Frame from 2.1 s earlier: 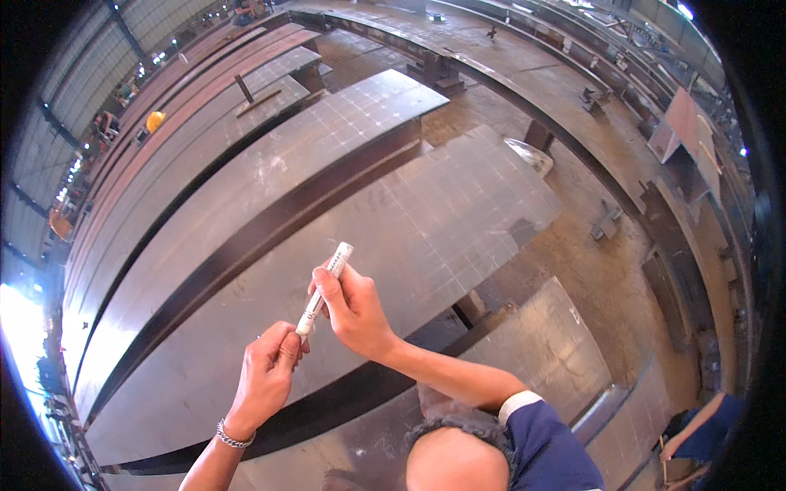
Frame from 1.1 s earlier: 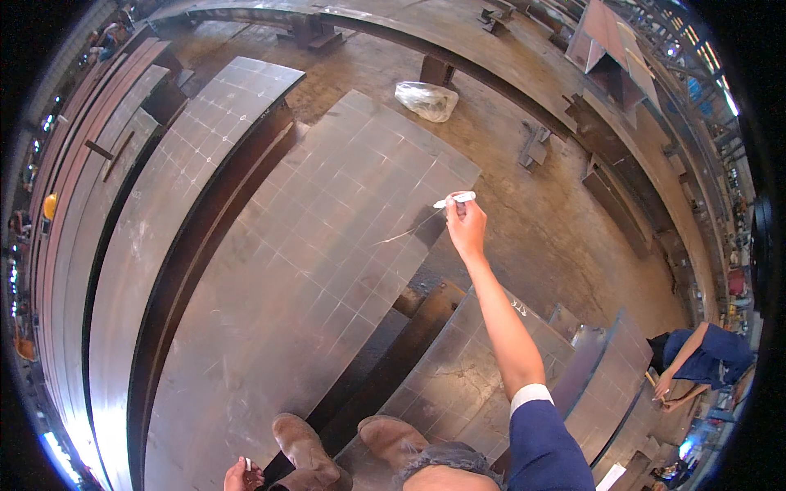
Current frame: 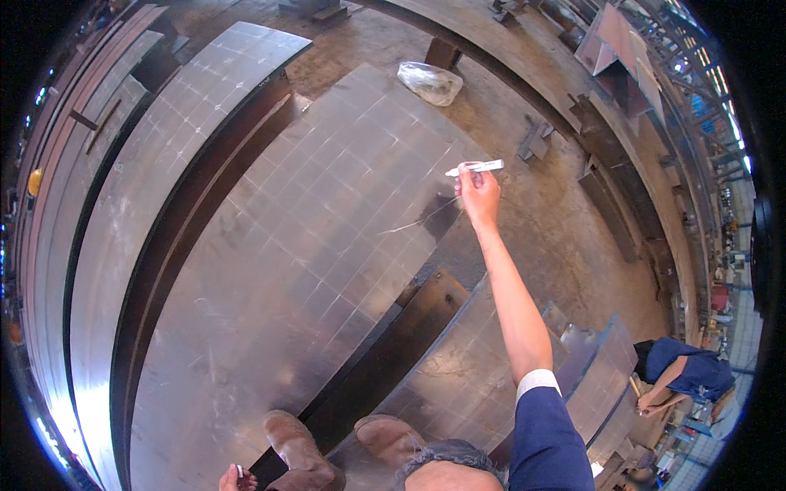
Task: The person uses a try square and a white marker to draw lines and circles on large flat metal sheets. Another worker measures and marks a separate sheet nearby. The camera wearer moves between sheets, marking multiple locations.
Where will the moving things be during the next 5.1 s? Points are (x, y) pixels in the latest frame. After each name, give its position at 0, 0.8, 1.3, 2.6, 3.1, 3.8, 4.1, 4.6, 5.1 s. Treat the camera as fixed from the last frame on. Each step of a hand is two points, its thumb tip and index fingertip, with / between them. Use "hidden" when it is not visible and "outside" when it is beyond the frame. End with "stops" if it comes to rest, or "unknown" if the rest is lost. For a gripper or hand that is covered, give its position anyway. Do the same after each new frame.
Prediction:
white paint marker: (475, 168) (452, 155) (452, 153) (474, 138) (457, 106) (404, 80) stops
left hand: (233, 463)/(248, 476) (234, 471)/(249, 478) (234, 470)/(249, 478) (235, 473)/(249, 480) (236, 475)/(251, 481) (239, 483)/outside stops
right hand: (463, 165)/(462, 167) (440, 156)/(443, 158) (440, 155)/(445, 156) (464, 138)/(467, 140) (444, 105)/(447, 109) (394, 79)/(400, 84) stops

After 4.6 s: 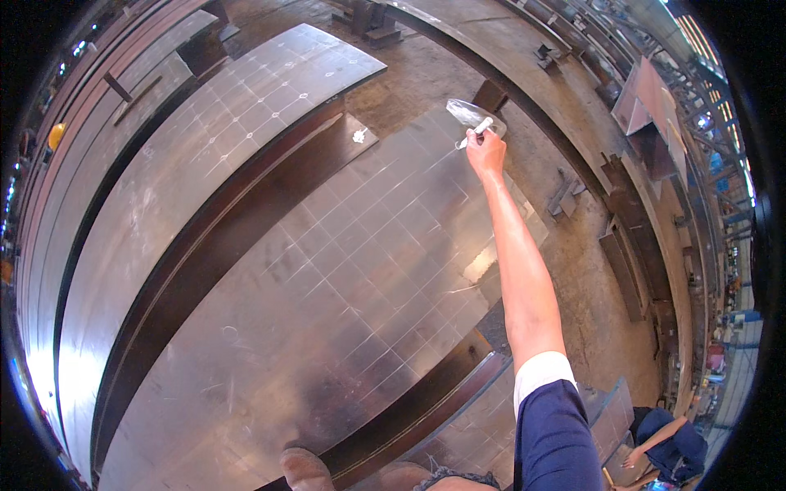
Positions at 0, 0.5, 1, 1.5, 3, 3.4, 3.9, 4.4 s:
white paint marker: (476, 131) (472, 132) (479, 132) (458, 142) (567, 341) (536, 389) (541, 371) (541, 371)
small white marker cap: hidden hidden hidden hidden outside (249, 468) (248, 478) (250, 482)
left hand: outside outside outside outside (235, 489)/outside (245, 459)/(252, 471) (242, 469)/(251, 479) (243, 474)/(252, 484)
right hand: (467, 130)/(472, 134) (464, 129)/(469, 134) (472, 129)/(477, 134) (448, 140)/(453, 146) (567, 334)/(561, 331) (531, 385)/(532, 382) (534, 364)/(532, 364) (534, 364)/(533, 365)

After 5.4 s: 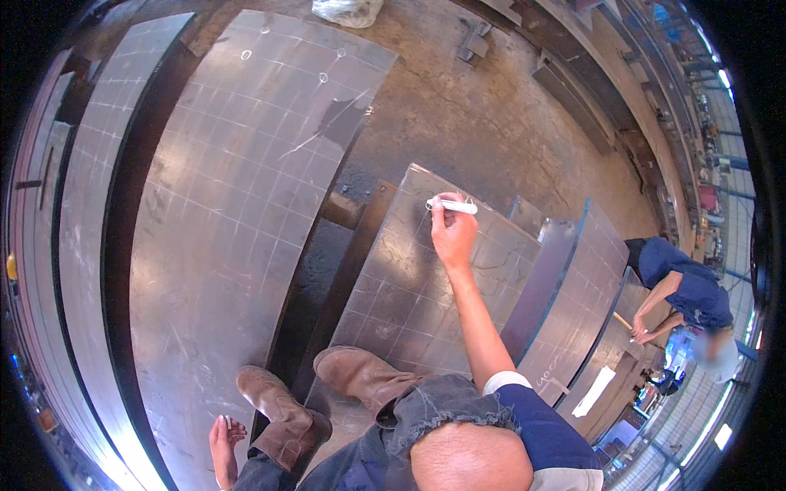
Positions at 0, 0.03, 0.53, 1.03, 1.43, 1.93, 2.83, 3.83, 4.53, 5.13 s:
white paint marker: (452, 205) (456, 206) (438, 233) (431, 241) (436, 245) (469, 244) (499, 261) (540, 261) (536, 261) (528, 288)
small white marker cap: (228, 421) (228, 421) (230, 420) (231, 420) (231, 418) (228, 414) (221, 405) stops
left hand: (217, 415)/(233, 424) (217, 415)/(233, 424) (219, 413)/(235, 422) (221, 414)/(236, 423) (221, 412)/(235, 420) (218, 407)/(233, 416) (212, 395)/(225, 404) stops
right hand: (438, 198)/(439, 201) (440, 200)/(441, 203) (422, 229)/(424, 228) (415, 235)/(418, 236) (421, 239)/(425, 239) (451, 237)/(451, 236) (486, 253)/(486, 254) (530, 251)/(529, 253) (528, 253)/(528, 256) (519, 279)/(518, 282)

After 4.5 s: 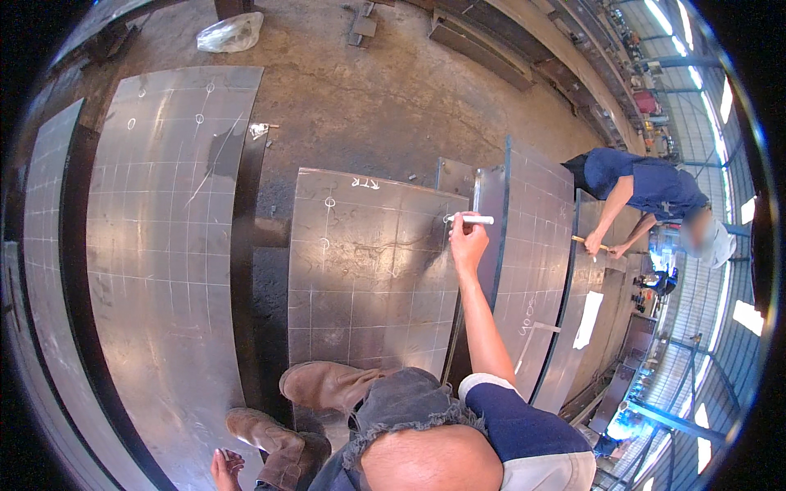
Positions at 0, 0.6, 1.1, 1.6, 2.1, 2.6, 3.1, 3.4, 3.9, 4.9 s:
white paint marker: (470, 220) (471, 249) (466, 250) (465, 253) (474, 241) (317, 220) (260, 251) (384, 273) (667, 398) (566, 211)
small white marker cap: (222, 455) (223, 454) (225, 455) (224, 453) (222, 453) (234, 486) outside (228, 474) (278, 362) (280, 389)
left hand: (213, 449)/(226, 453) (213, 449)/(227, 453) (212, 448)/(227, 452) (213, 448)/(227, 452) (212, 447)/(226, 451) outside outside (230, 476)/(234, 475) (277, 368)/(284, 365) (277, 395)/(278, 391)
right hand: (459, 214)/(461, 217) (458, 243)/(459, 246) (453, 245)/(455, 247) (454, 250)/(456, 253) (457, 236)/(458, 236) (296, 225)/(298, 226) (236, 264)/(239, 260) (350, 272)/(349, 263) (669, 381)/(669, 370) (557, 208)/(554, 208)

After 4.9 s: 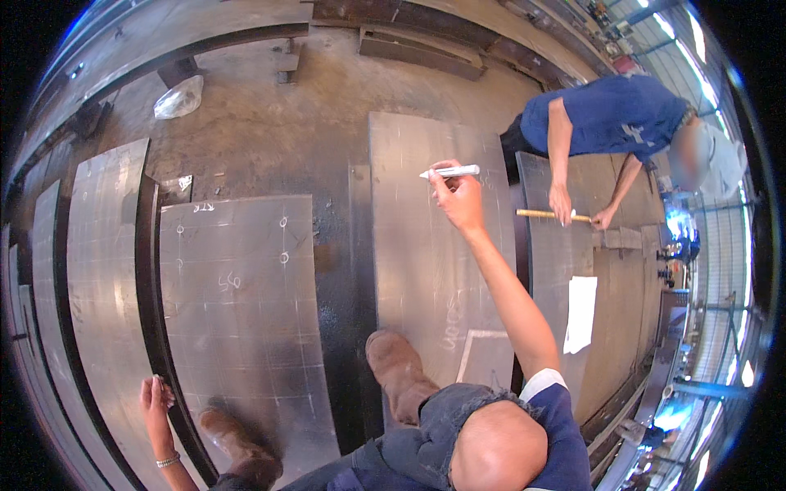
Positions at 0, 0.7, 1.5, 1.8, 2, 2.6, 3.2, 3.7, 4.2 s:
white paint marker: (451, 172) (423, 150) (425, 152) (417, 146) (429, 134) (418, 116) (417, 119) (424, 118) (501, 137)
small white marker cap: (157, 379) (177, 413) (188, 411) stops
left hand: (151, 382)/(158, 382) (167, 412)/(176, 414) (179, 408)/(185, 409) (180, 409)/(187, 413) (180, 410)/(188, 415) (185, 410)/(193, 416) (186, 409)/(195, 415) (186, 406)/(195, 413) (180, 405)/(188, 413)
right hand: (432, 172)/(433, 174) (409, 151)/(412, 153) (411, 155)/(414, 158) (407, 148)/(411, 151) (414, 136)/(415, 139) (405, 118)/(410, 120) (404, 124)/(410, 127) (412, 120)/(416, 124) (489, 134)/(492, 141)

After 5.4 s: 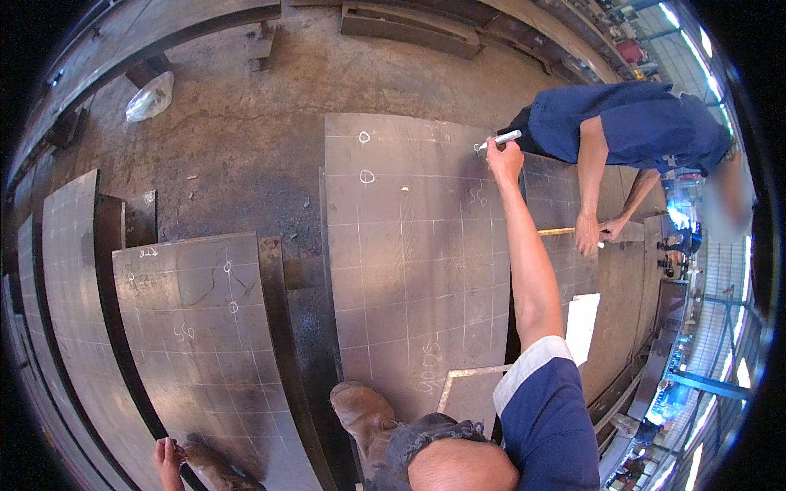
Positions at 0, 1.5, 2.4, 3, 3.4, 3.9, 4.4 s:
white paint marker: (501, 140) (500, 176) (486, 154) (383, 166) (425, 173) (551, 372) hidden
small white marker cap: (173, 443) (173, 448) (154, 441) hidden hidden hidden hidden
left hand: (165, 438)/(173, 446) (165, 442)/(173, 450) (149, 438)/(156, 441) unknown
right hand: (487, 138)/(494, 145) (488, 173)/(493, 179) (470, 150)/(473, 156) (362, 174)/(382, 155) (396, 181)/(473, 136) (509, 408)/(661, 309) unknown

